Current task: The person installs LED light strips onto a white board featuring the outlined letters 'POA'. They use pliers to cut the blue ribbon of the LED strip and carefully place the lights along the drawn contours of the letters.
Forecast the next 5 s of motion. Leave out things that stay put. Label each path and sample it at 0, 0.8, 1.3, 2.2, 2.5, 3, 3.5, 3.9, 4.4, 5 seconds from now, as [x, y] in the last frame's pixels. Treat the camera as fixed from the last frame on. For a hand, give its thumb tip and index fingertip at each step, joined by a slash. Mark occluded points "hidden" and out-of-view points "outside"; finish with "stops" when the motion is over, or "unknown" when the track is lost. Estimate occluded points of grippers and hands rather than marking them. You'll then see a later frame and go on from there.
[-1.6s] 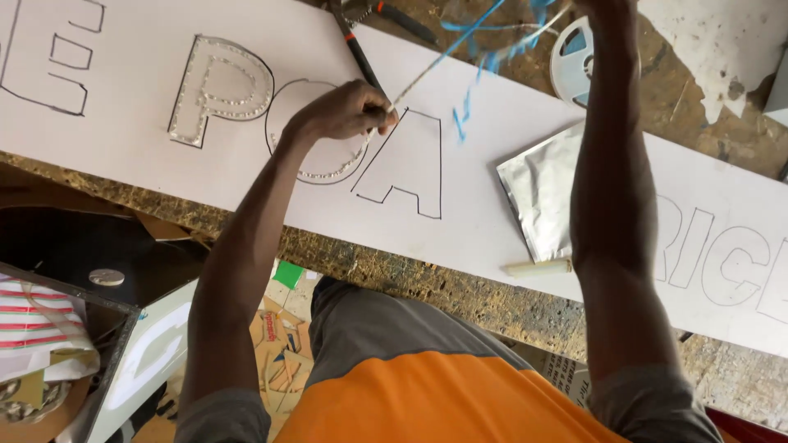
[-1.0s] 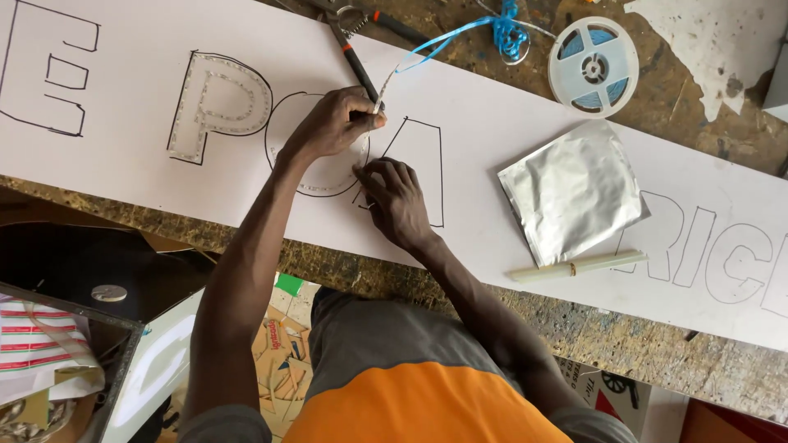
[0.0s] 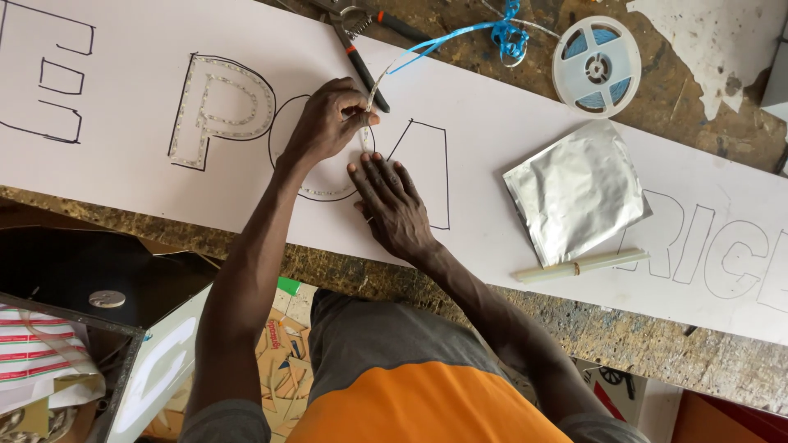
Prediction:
white LED strip: [371, 101] [355, 88] [338, 97] [317, 68] [309, 71] [242, 39] [286, 82] [377, 64] [333, 71] [293, 89]
curly blue backing ribbon: [506, 34] [495, 26] [488, 26] [470, 31] [469, 32] [369, 7] [245, 11] [259, 22] [281, 28] [280, 38]
white and blue LED strip reel: [597, 66] [597, 66] [597, 66] [597, 66] [597, 66] [597, 66] [597, 66] [597, 66] [517, 15] [474, 15]
left hand: [380, 116]/[362, 116] [355, 105]/[350, 102] [340, 80]/[340, 76] [319, 83]/[314, 80] [313, 89]/[307, 83] [219, 58]/[202, 56] [226, 85]/[220, 50] [308, 103]/[307, 105] [304, 105]/[304, 108] [315, 104]/[304, 102]
right hand: [360, 199]/[352, 168] [345, 183]/[354, 144] [343, 176]/[351, 136] [341, 158]/[343, 118] [337, 156]/[337, 115] [318, 152]/[319, 110] [318, 152]/[319, 114] [459, 95]/[460, 63] [372, 11]/outside [358, 128]/[337, 109]

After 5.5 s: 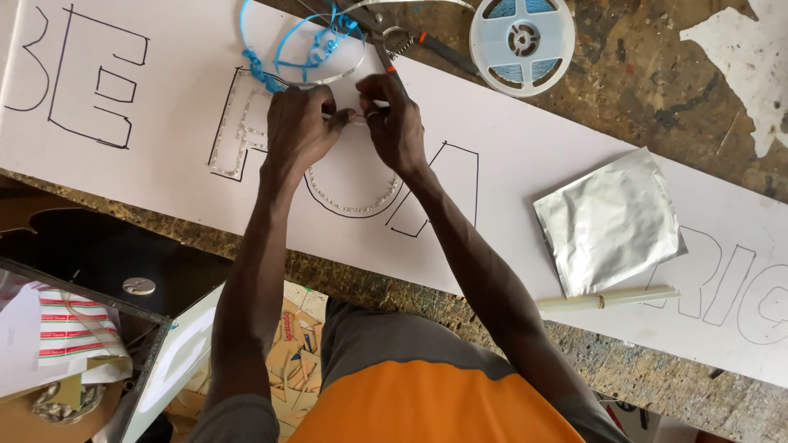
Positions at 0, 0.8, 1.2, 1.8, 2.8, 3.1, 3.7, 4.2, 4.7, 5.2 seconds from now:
white LED strip: [351, 86] [350, 111] [332, 116] [328, 119] [319, 120] [319, 122] [310, 144] [307, 150] [313, 174] [344, 167]
curly blue backing ribbon: [323, 43] [321, 41] [321, 42] [324, 47] [311, 57] [313, 59] [294, 72] [293, 74] [291, 112] [389, 207]
left hand: [354, 113]/[332, 114] [344, 109]/[328, 113] [318, 116]/[302, 123] [308, 123]/[302, 131] [298, 136]/[297, 125] [300, 145]/[299, 136] [297, 165]/[294, 176] [306, 168]/[306, 181] [320, 202]/[317, 206] [300, 191]/[311, 172]
right hand: [371, 107]/[362, 91] [381, 140]/[360, 124] [381, 138]/[356, 123] [376, 141]/[344, 123] [367, 136]/[332, 121] [368, 141]/[330, 125] [369, 155]/[321, 133] [360, 165]/[314, 145] [334, 179]/[303, 171] [425, 206]/[393, 209]

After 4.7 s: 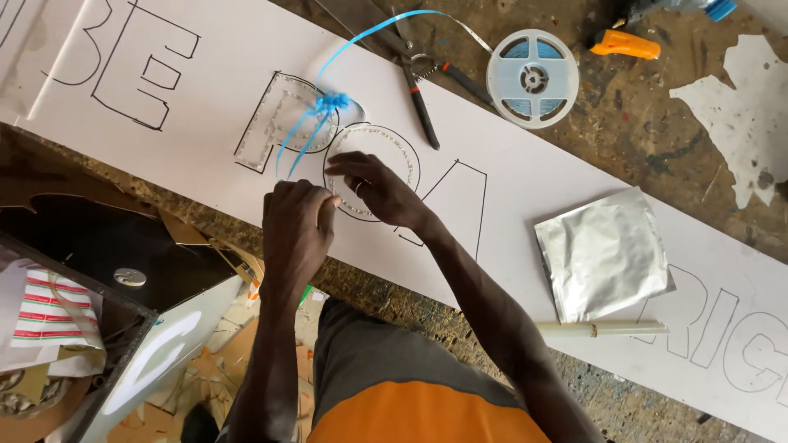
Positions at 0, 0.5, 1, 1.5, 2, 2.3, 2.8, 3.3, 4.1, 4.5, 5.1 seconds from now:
white LED strip: [332, 172] [364, 165] [356, 174] [355, 170] [341, 173] [345, 172] [343, 173] [344, 171] [336, 174] [344, 167] [346, 171]
curly blue backing ribbon: [329, 105] [409, 198] [638, 213] [569, 182] [569, 182] [569, 182] [569, 182] [569, 182] [556, 186] stops
left hand: [337, 198]/[333, 202] [321, 184]/[334, 166] [330, 172]/[335, 171] [336, 173]/[333, 175] [330, 170]/[334, 166] [329, 173]/[333, 171] [327, 169]/[330, 167] [327, 170]/[329, 168] [323, 167]/[327, 167] [328, 166]/[330, 160] [335, 164]/[335, 159]
right hand: [351, 180]/[323, 169] [436, 208]/[406, 210] [638, 236]/[643, 228] [405, 186]/[414, 149] [353, 190]/[343, 180] [364, 193]/[344, 185] [372, 195]/[352, 181] [367, 186]/[352, 172] [355, 200]/[338, 191] [373, 187]/[357, 175] [359, 175]/[354, 174]

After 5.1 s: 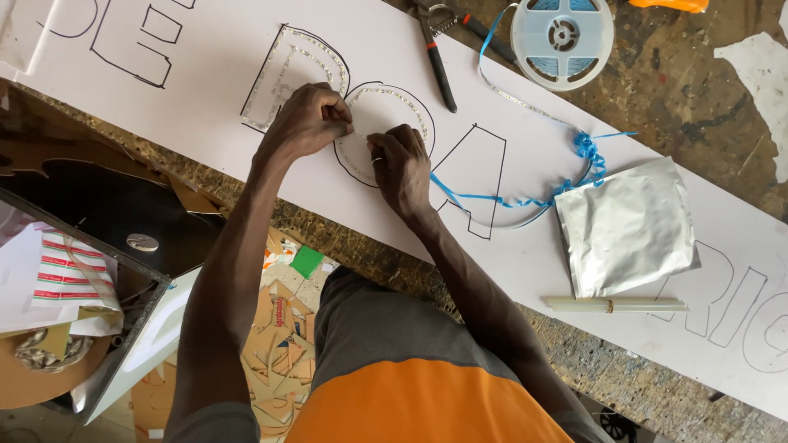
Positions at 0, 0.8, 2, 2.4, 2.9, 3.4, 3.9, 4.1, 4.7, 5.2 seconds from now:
white LED strip: [361, 138] [355, 139] [361, 164] [393, 163] [365, 158] [359, 160] [360, 164] [359, 165] [362, 168] [373, 167]
silver foil pouch: [625, 228] [625, 228] [625, 228] [640, 234] [663, 239] stops
left hand: [349, 130]/[350, 126] [353, 131]/[352, 127] [351, 155]/[355, 146] [352, 154]/[355, 145] [356, 141]/[353, 142] [354, 141]/[348, 146] [356, 153]/[352, 146] [354, 150]/[352, 146] [356, 157]/[353, 142] [356, 170]/[367, 163]
right hand: [374, 143]/[369, 141] [362, 160]/[355, 150] [373, 177]/[361, 165] [535, 203]/[535, 193] [365, 188]/[368, 156] [377, 178]/[365, 169] [372, 187]/[363, 173] [373, 186]/[362, 174] [382, 187]/[364, 173] [392, 178]/[377, 172]

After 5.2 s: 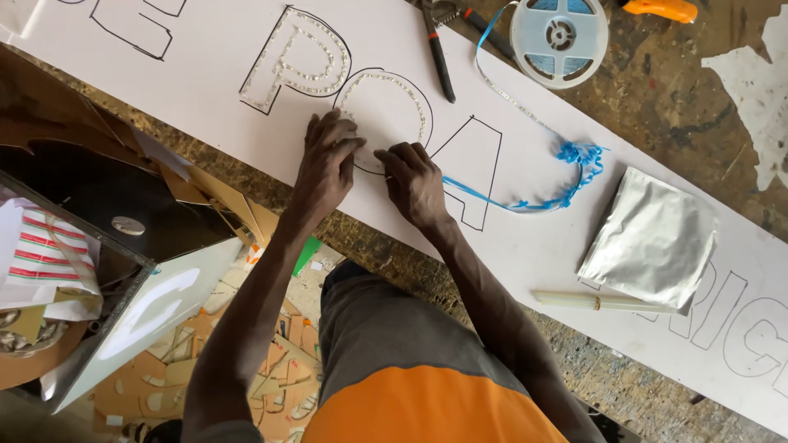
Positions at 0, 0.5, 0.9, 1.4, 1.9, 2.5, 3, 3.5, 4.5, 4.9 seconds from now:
white LED strip: [369, 153] [369, 158] [367, 157] [379, 159] [390, 157] [397, 159] [400, 157] [406, 149] [412, 130] [421, 121]
left hand: [352, 155]/[364, 149] [365, 170]/[364, 148] [369, 170]/[366, 143] [373, 174]/[374, 148] [382, 181]/[386, 153] [386, 186]/[385, 155] [392, 190]/[386, 155] [404, 190]/[392, 155] [420, 124]/[422, 119] [420, 115]/[415, 114]
right hand: [388, 164]/[373, 158] [384, 162]/[374, 159] [384, 162]/[375, 161] [397, 159]/[383, 158] [410, 159]/[390, 160] [412, 165]/[406, 161] [414, 158]/[410, 158] [419, 143]/[414, 130] [431, 110]/[430, 106] [409, 163]/[402, 148]

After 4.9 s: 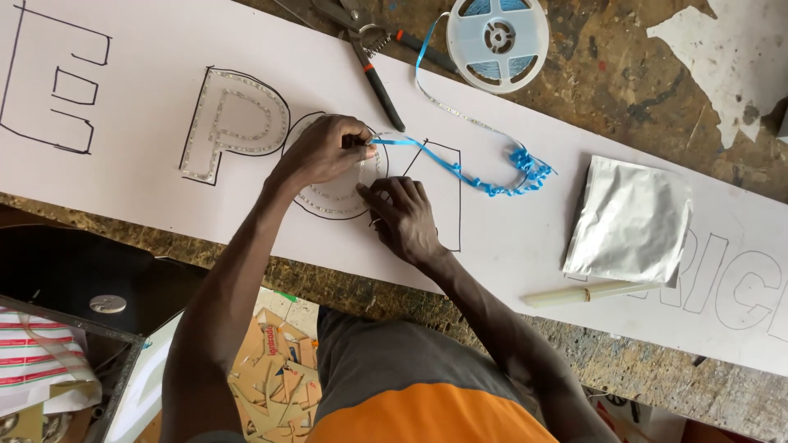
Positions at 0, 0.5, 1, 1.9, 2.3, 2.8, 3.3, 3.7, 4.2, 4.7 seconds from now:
white LED strip: [373, 158] [369, 158] [375, 166] [375, 154] [375, 155] [369, 140] [370, 137] [329, 116] [368, 140] [352, 131]
curly blue backing ribbon: [528, 170] [528, 170] [528, 170] [528, 170] [524, 174] [504, 177] [489, 176] [253, 15] [265, 37] [265, 37]
left hand: [371, 152]/[367, 151] [376, 153]/[369, 150] [390, 165]/[380, 163] [374, 151]/[367, 150] [374, 147]/[371, 147] [356, 136]/[355, 132] [355, 111]/[350, 109] outside [338, 132]/[374, 112] [338, 136]/[347, 128]

